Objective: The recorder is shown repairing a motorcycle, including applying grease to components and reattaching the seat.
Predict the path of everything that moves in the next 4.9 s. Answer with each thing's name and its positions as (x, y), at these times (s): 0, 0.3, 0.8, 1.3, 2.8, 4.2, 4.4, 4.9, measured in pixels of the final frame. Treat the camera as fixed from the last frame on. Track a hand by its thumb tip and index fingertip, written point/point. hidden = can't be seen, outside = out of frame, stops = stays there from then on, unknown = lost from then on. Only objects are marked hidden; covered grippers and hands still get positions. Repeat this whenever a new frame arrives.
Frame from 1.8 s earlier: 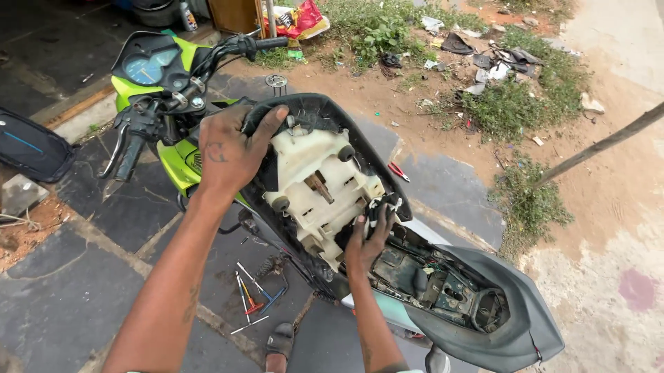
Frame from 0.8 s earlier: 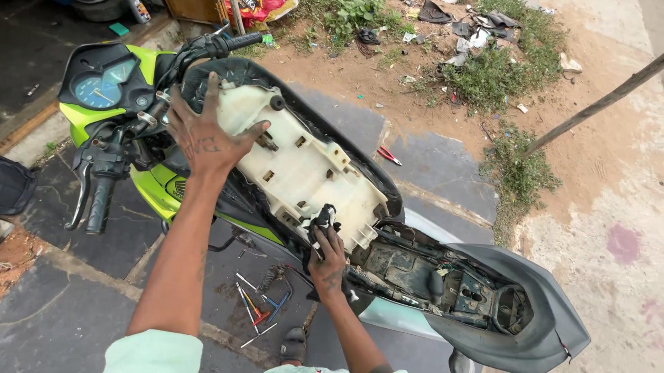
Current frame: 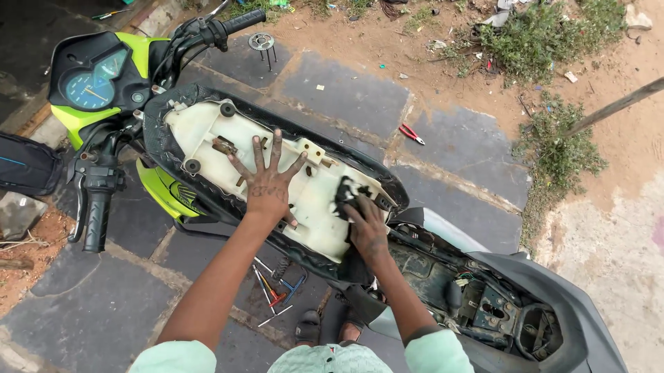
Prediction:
black motorcycle seat with white underside: (275, 184) (281, 181) (286, 177) (328, 182) (560, 350) (642, 203) (588, 206) (521, 268)
black and white rag: (351, 199) (345, 243) (286, 315) (283, 341) stops
left hand: (293, 228)/(308, 153) (293, 223)/(307, 156) (293, 203)/(291, 151) (226, 121)/(190, 114) outside/(523, 371) outside outside (643, 332)/(554, 340)
right hand: (353, 224)/(345, 206) (355, 259)/(349, 243) (293, 336)/(287, 315) (336, 330)/(335, 315) outside outside outside (651, 239)/(598, 228)

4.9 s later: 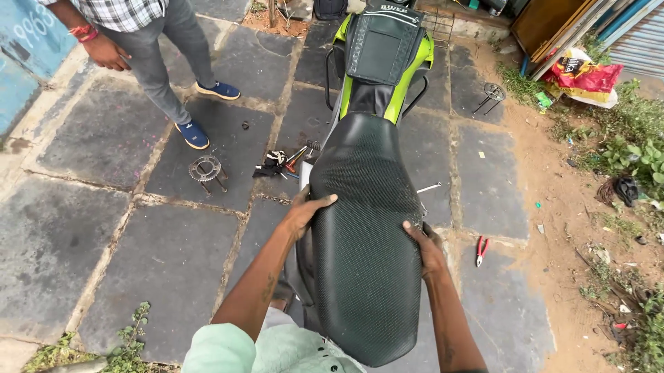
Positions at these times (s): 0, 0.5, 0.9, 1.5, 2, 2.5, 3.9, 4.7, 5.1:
black motorcycle seat with white underside: (365, 233) (359, 218) (360, 202) (356, 186) (357, 165) stops
left hand: (335, 198)/(316, 187) (333, 182)/(315, 175) (333, 176)/(319, 165) (329, 158)/(327, 129) (350, 110)/(346, 104) (356, 101)/(351, 97) (374, 78)/(350, 63) (371, 78)/(345, 62) (367, 80)/(334, 67)
right hand: (407, 224)/(407, 221) (397, 208)/(406, 206) (391, 200)/(407, 200) (398, 135)/(401, 135) (386, 117)/(390, 115) (388, 109)/(389, 110) (395, 73)/(399, 80) (390, 75)/(394, 84) (372, 128)/(397, 125)

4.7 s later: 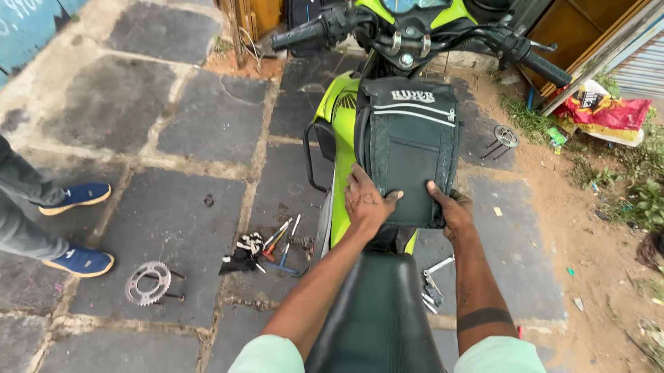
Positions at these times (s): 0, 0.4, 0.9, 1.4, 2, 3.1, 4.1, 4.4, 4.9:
black motorcycle seat with white underside: (376, 323) (376, 323) outside outside outside outside outside outside outside
black RIDER tank cover: (409, 153) (407, 153) (424, 125) stops
left hand: (400, 195)/(352, 165) (394, 204)/(333, 171) outside outside outside outside outside outside outside
right hand: (429, 185)/(430, 190) (404, 281)/(443, 264) outside outside outside outside outside outside outside

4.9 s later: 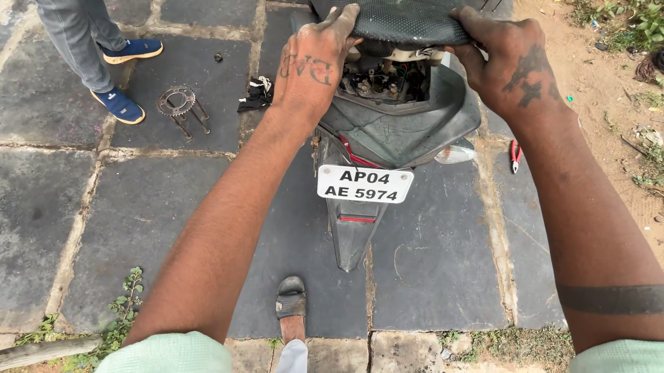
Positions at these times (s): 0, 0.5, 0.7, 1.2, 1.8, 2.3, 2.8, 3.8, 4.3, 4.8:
black motorcycle seat with white underside: (403, 19) (400, 36) (395, 30) (389, 7) outside outside (382, 4) outside outside outside
left hand: (349, 36)/(351, 1) (336, 54)/(349, 21) (337, 55)/(349, 28) (330, 69)/(341, 34) (327, 79)/(338, 48) (347, 93)/(342, 98) (329, 112)/(328, 113) (386, 43)/(347, 20) (384, 53)/(351, 25) (375, 137)/(374, 93)
right hand: (452, 44)/(456, 11) (454, 59)/(454, 29) (461, 64)/(450, 30) (459, 74)/(450, 38) (458, 89)/(447, 49) (450, 103)/(444, 74) (462, 125)/(432, 92) (410, 49)/(426, 35) (402, 57)/(424, 39) (408, 142)/(412, 88)

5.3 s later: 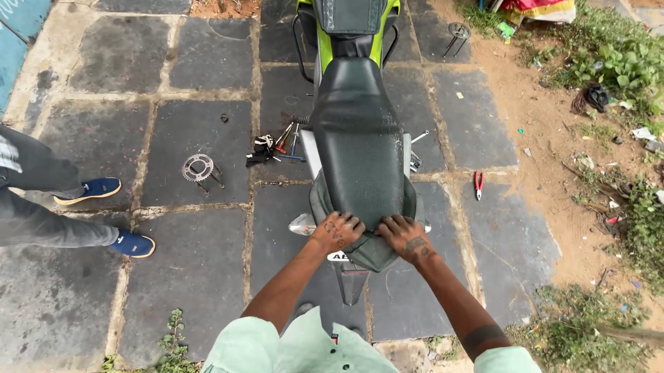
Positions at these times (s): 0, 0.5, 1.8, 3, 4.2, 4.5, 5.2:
black motorcycle seat with white underside: (357, 140) (354, 152) (356, 154) (372, 190) stops
left hand: (353, 230)/(356, 226) (355, 237)/(356, 230) (356, 208)/(328, 201) outside (200, 195)/(214, 195) (261, 196)/(269, 197) (288, 188)/(291, 191)
right hand: (385, 234)/(381, 226) (388, 244)/(381, 235) (370, 205)/(387, 211) (382, 197)/(414, 205) (219, 211)/(227, 220) (207, 211)/(211, 216) (287, 196)/(297, 198)

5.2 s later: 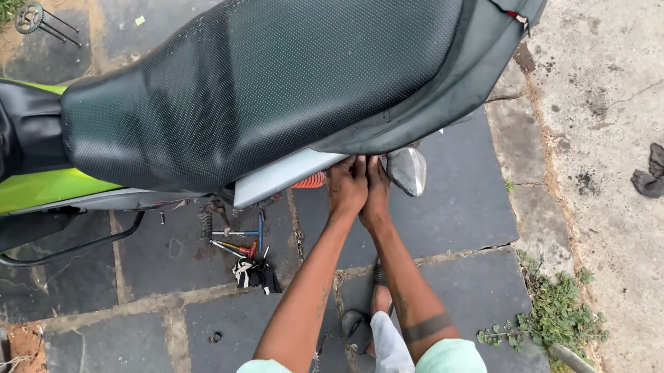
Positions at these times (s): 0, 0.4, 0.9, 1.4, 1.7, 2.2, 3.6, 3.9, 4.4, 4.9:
bunch of keys: hidden hidden (370, 178) (385, 247) hidden hidden (192, 126) outside outside outside
left hand: (363, 157)/(361, 154) (453, 139)/(448, 91) (435, 123)/(438, 104) (438, 116)/(444, 97) (435, 99)/(438, 81) (436, 88)/(431, 75) outside outside outside outside
right hand: (375, 157)/(363, 148) (380, 144)/(365, 138) (375, 152)/(373, 156) (397, 237)/(386, 245) (437, 273)/(448, 254) (459, 44)/(455, 23) (154, 120)/(152, 97) outside outside outside

